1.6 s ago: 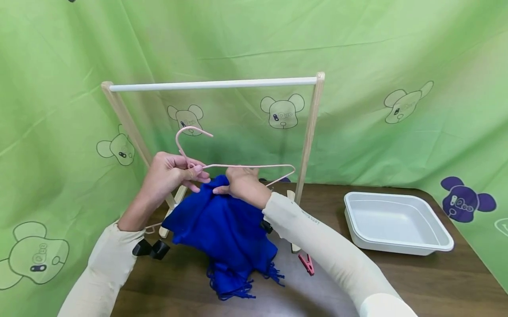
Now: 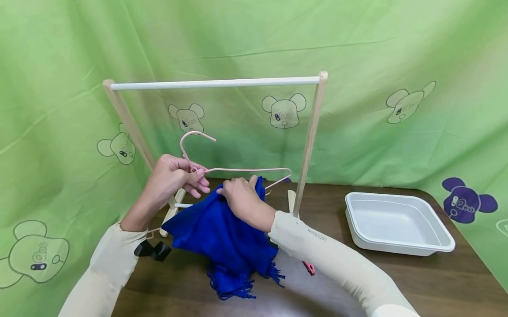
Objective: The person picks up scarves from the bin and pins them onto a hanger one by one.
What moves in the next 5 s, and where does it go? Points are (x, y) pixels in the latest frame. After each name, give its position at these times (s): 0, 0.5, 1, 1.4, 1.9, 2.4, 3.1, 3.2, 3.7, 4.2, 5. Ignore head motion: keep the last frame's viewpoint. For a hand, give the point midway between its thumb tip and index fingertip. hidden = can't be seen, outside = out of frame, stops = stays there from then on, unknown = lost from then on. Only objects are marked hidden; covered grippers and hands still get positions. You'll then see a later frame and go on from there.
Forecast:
pink wire hanger: (204, 172) (203, 168) (204, 168) (210, 170) (209, 178) (205, 177) (193, 167) (191, 167) (191, 167) (197, 175) (198, 167)
blue fringed scarf: (225, 236) (229, 246) (227, 246) (227, 242) (221, 240) (221, 244) (224, 235) (223, 233) (222, 233) (226, 233) (221, 236)
left hand: (220, 173) (221, 168) (221, 168) (226, 172) (227, 180) (222, 178) (209, 168) (208, 168) (208, 170) (214, 176) (214, 168)
right hand: (235, 193) (206, 222) (212, 219) (216, 205) (210, 183) (213, 200) (269, 215) (266, 217) (269, 215) (267, 184) (257, 188)

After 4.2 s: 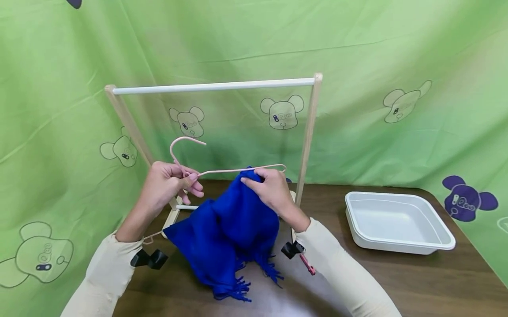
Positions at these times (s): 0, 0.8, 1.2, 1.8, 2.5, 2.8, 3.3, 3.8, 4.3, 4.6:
pink wire hanger: (197, 175) (198, 168) (198, 156) (201, 160) (210, 170) (217, 175) (224, 177) (223, 179) (200, 160) (193, 155)
blue fringed scarf: (226, 232) (221, 235) (215, 237) (212, 243) (213, 244) (213, 243) (210, 246) (207, 248) (198, 238) (202, 230)
left hand: (213, 176) (213, 169) (215, 156) (217, 159) (226, 170) (234, 175) (241, 179) (239, 181) (217, 162) (210, 154)
right hand: (266, 184) (256, 188) (226, 203) (202, 211) (212, 199) (213, 189) (205, 183) (212, 182) (218, 213) (250, 208)

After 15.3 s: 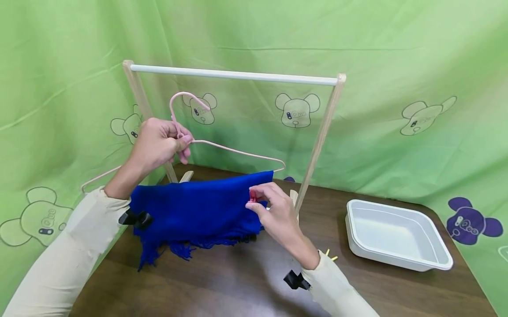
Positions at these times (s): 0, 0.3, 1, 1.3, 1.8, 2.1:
red clothespin: (253, 195) (243, 190) (227, 186) (221, 183) (208, 184) hidden
right hand: (262, 198) (251, 193) (235, 188) (228, 186) (215, 186) unknown

